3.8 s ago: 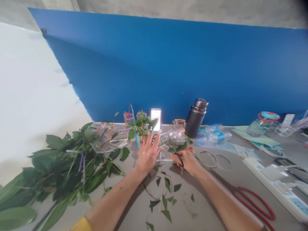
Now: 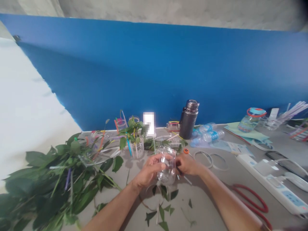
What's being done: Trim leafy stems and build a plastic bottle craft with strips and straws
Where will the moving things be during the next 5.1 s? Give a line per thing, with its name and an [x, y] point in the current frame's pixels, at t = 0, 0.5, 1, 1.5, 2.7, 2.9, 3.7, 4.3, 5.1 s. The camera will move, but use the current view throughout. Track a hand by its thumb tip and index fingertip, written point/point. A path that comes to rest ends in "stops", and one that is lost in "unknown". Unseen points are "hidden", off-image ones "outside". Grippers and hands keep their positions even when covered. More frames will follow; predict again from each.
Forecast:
clear plastic bottle body: [167, 170] [164, 173] [164, 167] [150, 152] [147, 159] stops
black-handled scissors: [177, 164] [177, 171] [174, 161] [180, 148] [177, 157] [177, 164] [168, 186] [169, 190] [169, 190]
long white straw: [186, 178] [186, 178] [186, 178] [186, 178] [186, 178] [186, 178] [170, 171] [171, 165] [171, 166]
left hand: [166, 166]/[171, 159] [162, 167]/[171, 161] [161, 160]/[166, 153] [158, 150]/[152, 142] [151, 155]/[148, 150] [152, 156]/[149, 150] [152, 156]/[147, 148] [151, 155]/[148, 147] [151, 156]/[148, 146]
right hand: [173, 172]/[174, 174] [176, 183]/[174, 181] [172, 167]/[171, 171] [178, 150]/[176, 150] [179, 161]/[178, 163] [183, 169]/[179, 169] [180, 186]/[176, 186] [180, 170]/[180, 171] [176, 156]/[174, 159]

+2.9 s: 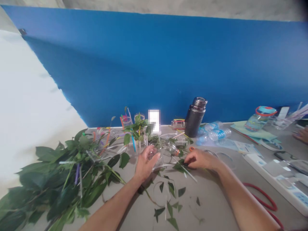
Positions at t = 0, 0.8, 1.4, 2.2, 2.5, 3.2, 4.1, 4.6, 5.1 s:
clear plastic bottle body: [154, 156] [152, 155] [154, 156] [154, 155] [157, 157] [160, 161] [165, 160] [163, 163] [169, 172]
black-handled scissors: [184, 162] [176, 184] [180, 191] stops
white tape roll: [212, 159] [212, 159] [212, 159] [212, 159] [212, 159] [209, 158] [204, 144] [186, 151] [184, 155]
long white straw: [186, 171] [183, 169] [182, 163] [182, 164] [174, 172] [197, 196] stops
left hand: [158, 154]/[155, 147] [159, 153]/[153, 145] [158, 153]/[154, 145] [158, 154]/[154, 143] [161, 155]/[156, 144] [160, 154]/[158, 144] [164, 159]/[162, 148] [161, 162]/[166, 148] [172, 174]/[175, 158]
right hand: [190, 167]/[185, 167] [187, 184]/[183, 184] [186, 167]/[187, 169] [182, 154]/[181, 157] [179, 170]/[175, 170] [199, 146]/[204, 149] [208, 132]/[205, 135] [184, 149]/[182, 146] [182, 152]/[179, 148]

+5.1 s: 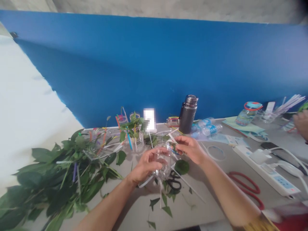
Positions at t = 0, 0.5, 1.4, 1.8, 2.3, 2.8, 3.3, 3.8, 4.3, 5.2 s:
clear plastic bottle body: [162, 164] [160, 164] [146, 197] [150, 202] [159, 158] [158, 149] [157, 154] [158, 153] [158, 155] [157, 157]
white tape roll: [175, 148] [176, 147] [176, 145] [182, 142] [177, 145] [180, 151] [173, 159] [171, 162] [171, 159] [169, 162]
left hand: [164, 166]/[168, 152] [160, 165]/[165, 151] [137, 188]/[163, 186] [139, 206]/[168, 196] [158, 157]/[163, 145] [156, 144]/[159, 140] [157, 148]/[158, 141] [160, 152]/[159, 143] [161, 154]/[159, 145] [160, 151]/[159, 145]
right hand: [174, 146]/[172, 143] [175, 146]/[173, 143] [176, 144]/[175, 135] [179, 139]/[179, 135] [178, 139]/[177, 142] [172, 142]/[174, 145] [164, 147]/[168, 152] [163, 149]/[167, 154] [165, 147]/[169, 151] [163, 149]/[167, 154]

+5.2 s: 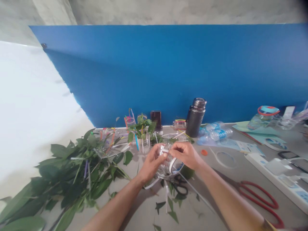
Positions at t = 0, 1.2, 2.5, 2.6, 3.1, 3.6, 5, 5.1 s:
white tape roll: [177, 165] [177, 164] [176, 158] stops
left hand: [167, 153]/[166, 147] [163, 150]/[162, 147] [169, 157]/[163, 141] [167, 156]/[162, 141] [161, 155]/[164, 147] [166, 154]/[164, 144] [158, 150]/[165, 149] [158, 150]/[165, 150]
right hand: [170, 151]/[174, 157] [170, 152]/[172, 158] [170, 150]/[174, 154] [170, 149]/[175, 154] [172, 150]/[173, 149] [171, 148]/[171, 145] [171, 150]/[174, 155] [171, 151]/[175, 157]

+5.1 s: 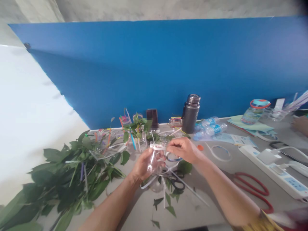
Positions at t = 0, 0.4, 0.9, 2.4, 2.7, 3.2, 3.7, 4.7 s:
clear plastic bottle body: [157, 158] [154, 157] [153, 155] [158, 155] [154, 153] [155, 156] stops
white tape roll: [174, 155] [175, 158] [175, 161] [172, 153] [172, 157] [171, 160] [169, 161] [165, 159]
left hand: [153, 148]/[161, 148] [156, 148]/[158, 145] [154, 146]/[156, 143] [163, 157]/[159, 143] [162, 154]/[157, 142] [162, 156]/[159, 147] [162, 156]/[160, 146] [161, 155]/[158, 144]
right hand: [167, 148]/[170, 154] [169, 149]/[170, 155] [167, 149]/[168, 156] [167, 151]/[168, 154] [166, 153]/[164, 149] [172, 152]/[170, 150] [186, 165]/[186, 171] [189, 178]/[186, 179]

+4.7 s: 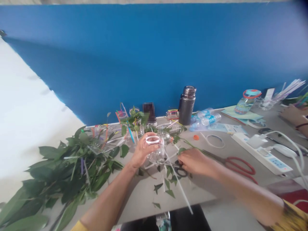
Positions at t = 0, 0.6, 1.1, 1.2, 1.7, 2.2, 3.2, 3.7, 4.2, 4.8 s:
clear plastic bottle body: [154, 148] [157, 149] [157, 149] [158, 148] [160, 149] [161, 147] [159, 170] [155, 162] [151, 153] [149, 150]
black-handled scissors: [178, 167] [193, 162] [206, 153] [207, 149] [192, 145] [189, 147] [193, 142] [203, 144] stops
white tape roll: [163, 149] [166, 149] [168, 152] [169, 153] [170, 153] [169, 147] [170, 154] [171, 154] [167, 138] [166, 136]
left hand: [159, 145]/[156, 136] [164, 153]/[160, 139] [163, 152]/[163, 135] [163, 152]/[163, 135] [164, 153]/[163, 137] [166, 153]/[163, 137] [169, 168]/[172, 163] [166, 160]/[170, 157] [148, 140]/[160, 143] [146, 138]/[156, 136]
right hand: [186, 165]/[183, 166] [200, 162]/[199, 168] [215, 154]/[214, 155] [215, 149]/[212, 148] [196, 148]/[199, 146] [194, 149]/[199, 150] [190, 148]/[200, 151] [205, 148]/[207, 147] [196, 138]/[196, 142] [164, 132]/[164, 139]

